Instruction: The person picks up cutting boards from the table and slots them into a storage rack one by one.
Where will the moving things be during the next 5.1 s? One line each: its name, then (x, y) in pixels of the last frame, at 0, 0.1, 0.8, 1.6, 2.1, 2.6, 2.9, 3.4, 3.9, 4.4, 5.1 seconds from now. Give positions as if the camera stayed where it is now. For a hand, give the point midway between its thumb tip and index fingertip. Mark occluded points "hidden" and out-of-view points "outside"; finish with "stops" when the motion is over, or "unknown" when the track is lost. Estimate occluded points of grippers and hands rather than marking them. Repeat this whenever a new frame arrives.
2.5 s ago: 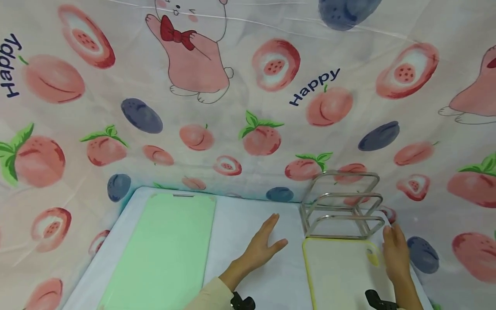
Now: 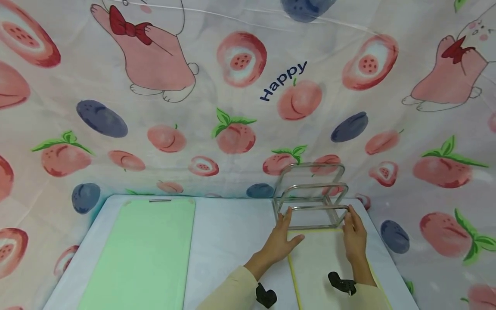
metal wire rack: (310, 198) (309, 198) (306, 198) (300, 198) (297, 197) (292, 198) (291, 198) (288, 198) (284, 198) (280, 198) (273, 198)
left hand: (297, 220) (297, 220) (292, 219) (283, 218) (279, 218) (274, 218) (272, 218) (269, 219) (264, 219) (259, 219) (249, 219)
right hand: (350, 209) (349, 209) (344, 210) (336, 210) (333, 211) (328, 211) (327, 211) (324, 212) (319, 211) (315, 211) (306, 212)

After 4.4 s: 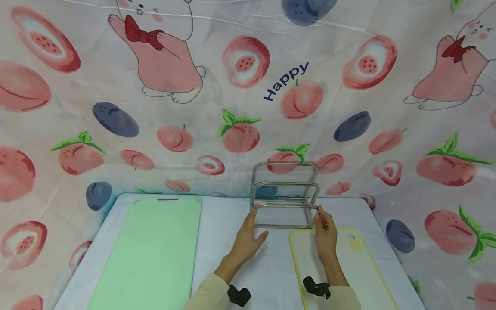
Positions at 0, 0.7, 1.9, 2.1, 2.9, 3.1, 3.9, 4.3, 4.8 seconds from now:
metal wire rack: (284, 196) (277, 196) (266, 196) (264, 196) (258, 198) (258, 198) (257, 199) (251, 200) (249, 201)
left hand: (264, 217) (254, 216) (241, 216) (240, 216) (232, 219) (232, 219) (231, 220) (227, 224) (228, 227)
right hand: (319, 210) (309, 210) (297, 212) (296, 212) (289, 214) (290, 214) (288, 215) (284, 214) (283, 214)

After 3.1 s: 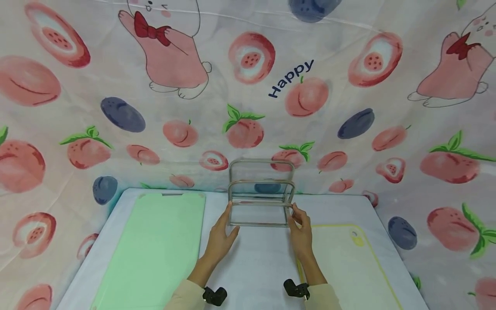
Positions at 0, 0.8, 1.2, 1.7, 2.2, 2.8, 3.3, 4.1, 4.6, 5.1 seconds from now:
metal wire rack: (261, 194) (260, 195) (254, 196) (253, 197) (250, 198) (250, 201) (250, 203) (250, 205) stops
left hand: (236, 215) (234, 215) (230, 219) (231, 222) (232, 227) (231, 229) (226, 230) (222, 231) stops
right hand: (292, 210) (291, 211) (286, 210) (286, 210) (285, 209) (286, 210) (285, 215) (285, 219) (285, 223) (284, 226)

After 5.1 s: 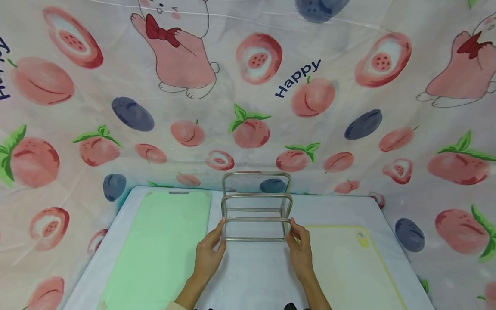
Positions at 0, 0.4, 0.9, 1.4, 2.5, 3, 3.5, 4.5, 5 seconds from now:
left hand: (225, 230) (224, 229) (224, 230) (224, 232) (225, 231) (211, 239) (182, 244) (136, 252) (123, 253)
right hand: (289, 226) (289, 228) (288, 230) (288, 230) (288, 230) (291, 238) (270, 249) (207, 257) (204, 253)

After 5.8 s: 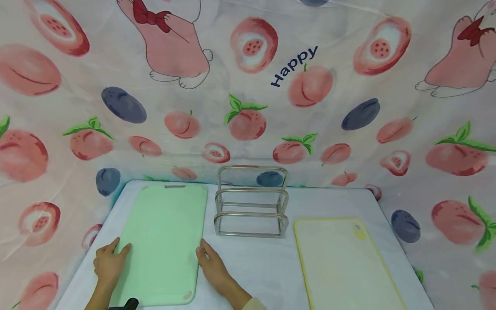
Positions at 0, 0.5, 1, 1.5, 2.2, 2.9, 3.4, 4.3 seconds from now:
green cutting board: (157, 238) (158, 236) (158, 238) (159, 238) (159, 236) (158, 232) (155, 228) (152, 221)
left hand: (124, 240) (128, 241) (128, 238) (129, 239) (125, 236) (123, 231) (121, 226) (117, 221)
right hand: (201, 241) (203, 240) (205, 240) (205, 241) (205, 240) (203, 236) (201, 230) (198, 224)

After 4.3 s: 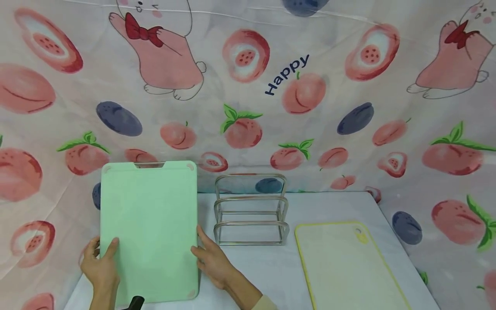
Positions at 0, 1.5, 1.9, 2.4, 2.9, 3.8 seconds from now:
green cutting board: (150, 233) (143, 222) (140, 220) (138, 219) (136, 217) (134, 220)
left hand: (114, 235) (106, 230) (103, 228) (101, 226) stops
right hand: (196, 234) (198, 227) (199, 226) (200, 224) stops

